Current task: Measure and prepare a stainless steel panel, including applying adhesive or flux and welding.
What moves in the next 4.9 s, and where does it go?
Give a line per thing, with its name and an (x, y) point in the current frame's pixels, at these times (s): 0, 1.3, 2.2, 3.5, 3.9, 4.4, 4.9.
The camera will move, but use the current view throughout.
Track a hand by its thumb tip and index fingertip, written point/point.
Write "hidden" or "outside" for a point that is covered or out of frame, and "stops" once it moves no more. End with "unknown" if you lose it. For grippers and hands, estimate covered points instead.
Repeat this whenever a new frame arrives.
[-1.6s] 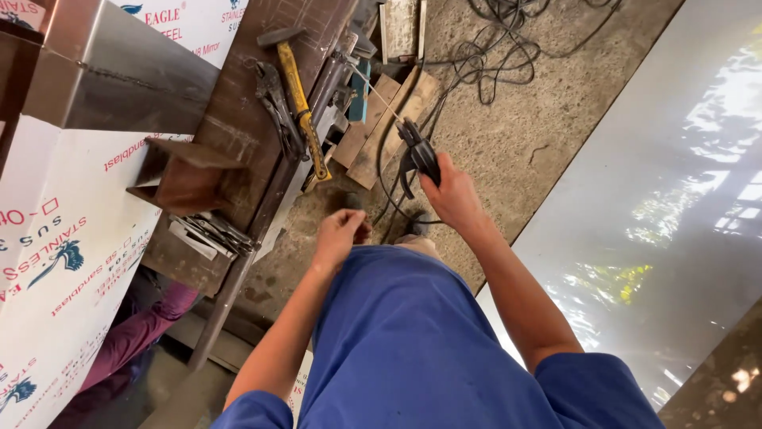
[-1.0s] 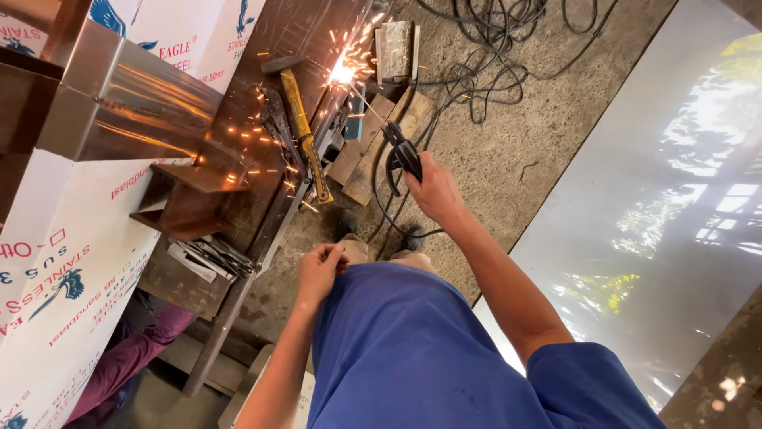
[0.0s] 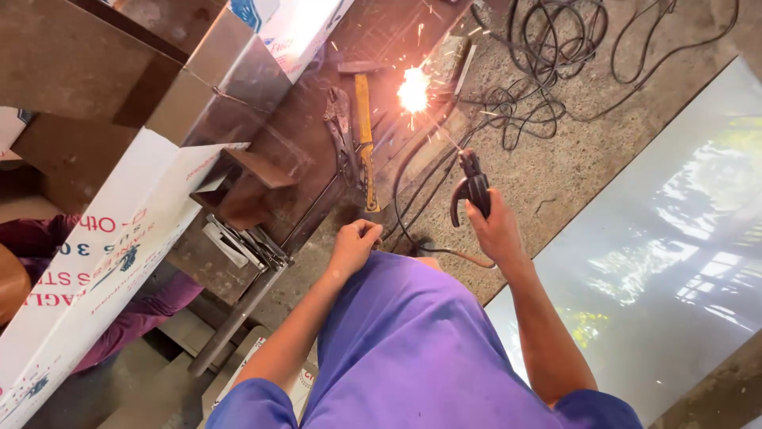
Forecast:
black welding electrode holder with rod: (474, 186) (564, 119) outside outside outside outside outside
left hand: (379, 227)/(379, 232) (225, 139)/(184, 101) unknown
right hand: (468, 203)/(480, 199) (545, 138)/(549, 127) outside outside outside outside outside

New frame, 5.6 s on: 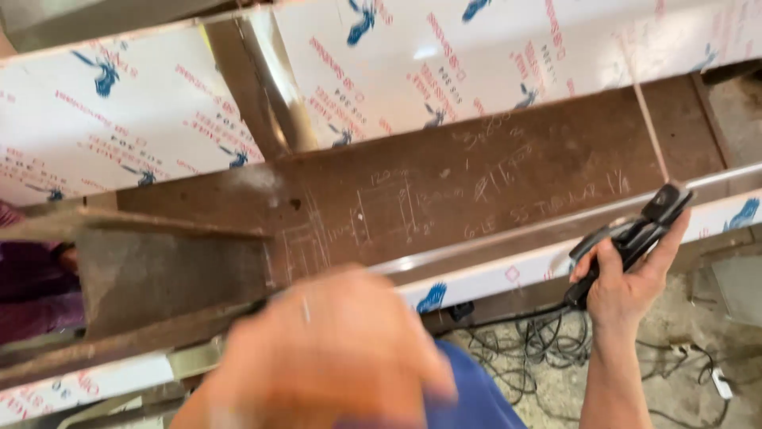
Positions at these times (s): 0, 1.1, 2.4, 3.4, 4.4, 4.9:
black welding electrode holder with rod: (631, 242) (592, 224) (512, 241) (388, 308) (349, 315) hidden
left hand: (366, 346)/(387, 332) (503, 89)/(494, 93) (502, 284)/(493, 258) (402, 288)/(385, 293) (362, 313)/(335, 322) unknown
right hand: (605, 247)/(684, 221) (579, 237)/(625, 196) (499, 255)/(524, 235) (629, 259)/(635, 263) (606, 270)/(620, 258) (606, 305)/(613, 293)

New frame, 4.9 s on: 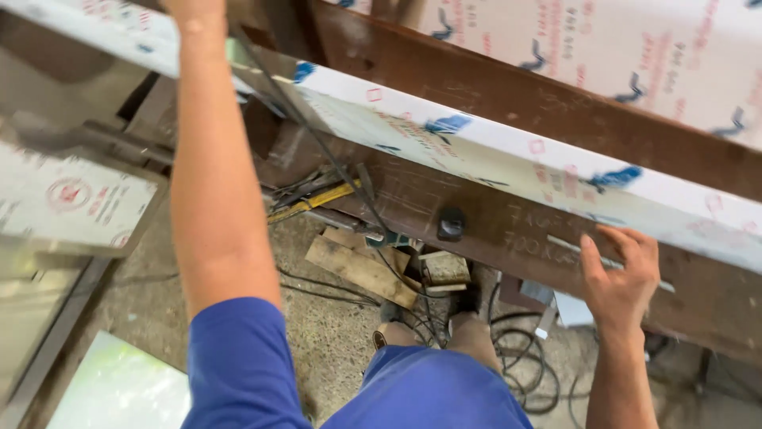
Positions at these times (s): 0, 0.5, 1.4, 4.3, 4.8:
right hand: (584, 236)/(599, 226) (629, 128)/(652, 103) outside unknown

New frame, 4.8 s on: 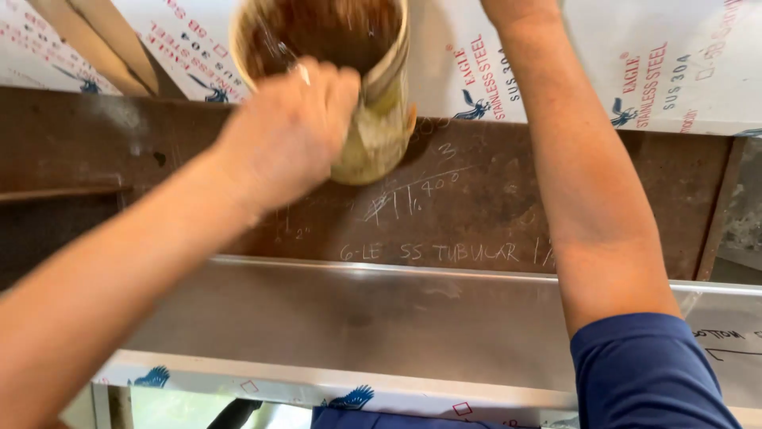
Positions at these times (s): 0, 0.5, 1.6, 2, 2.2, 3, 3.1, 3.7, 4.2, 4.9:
stained tan plastic bucket: (339, 77) (369, 182) (360, 192) stops
dark blue cloth: hidden hidden (376, 214) (369, 211) (381, 194) (358, 190) (355, 189) (326, 183) outside outside
left hand: (327, 119)/(339, 94) (371, 254)/(374, 243) (373, 244)/(356, 201) (362, 208)/(356, 183) (376, 179)/(376, 175) (356, 195)/(378, 188) (355, 190)/(378, 185) (325, 207)/(286, 157) outside outside

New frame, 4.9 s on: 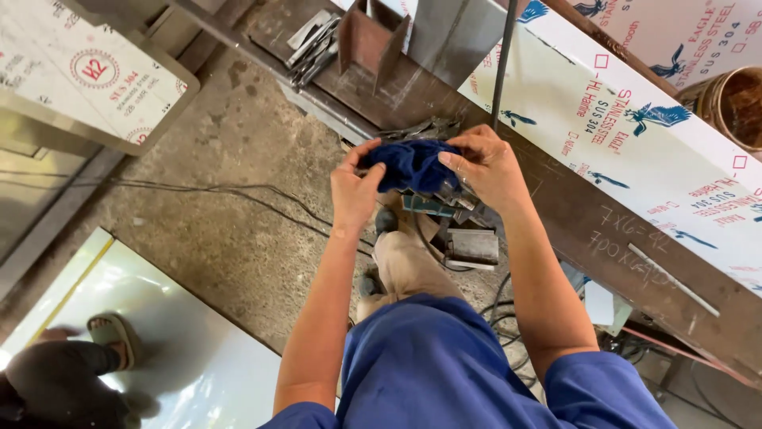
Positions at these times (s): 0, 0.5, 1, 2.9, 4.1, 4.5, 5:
black welding electrode holder with rod: hidden outside outside outside (690, 89) (726, 64) (724, 126)
dark blue cloth: (412, 164) (413, 8) outside outside outside outside outside
left hand: (381, 165)/(380, 141) outside outside outside outside outside outside/(616, 52)
right hand: (443, 156)/(447, 147) (458, 49)/(460, 47) (413, 73)/(410, 72) outside (704, 84)/(682, 87) (707, 112)/outside (715, 172)/outside

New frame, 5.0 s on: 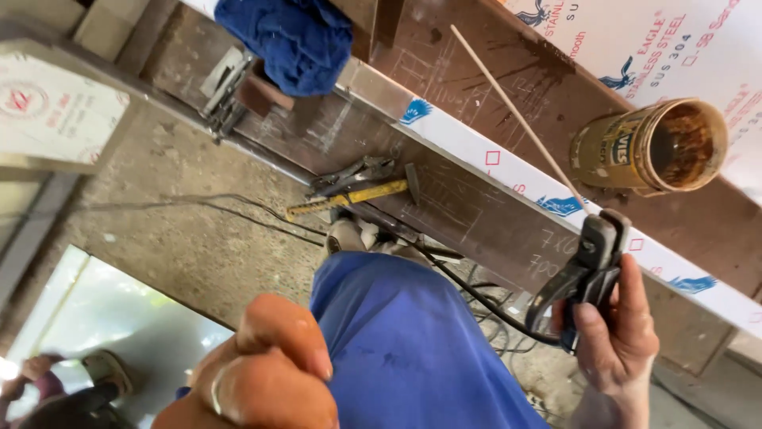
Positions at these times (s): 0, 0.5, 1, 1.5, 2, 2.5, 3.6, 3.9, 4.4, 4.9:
black welding electrode holder with rod: (587, 276) (524, 295) (500, 286) (496, 279) (493, 273) (496, 275) stops
left hand: outside (479, 339)/(482, 298) (449, 316)/(479, 272) (447, 305)/(473, 266) stops
right hand: (585, 309)/(634, 258) (527, 330)/(553, 277) (515, 327)/(536, 273) (514, 330)/(527, 271) (514, 325)/(525, 266) (516, 324)/(526, 262) (522, 325)/(532, 271) (510, 314)/(519, 257) (521, 325)/(532, 272) (522, 322)/(533, 271)

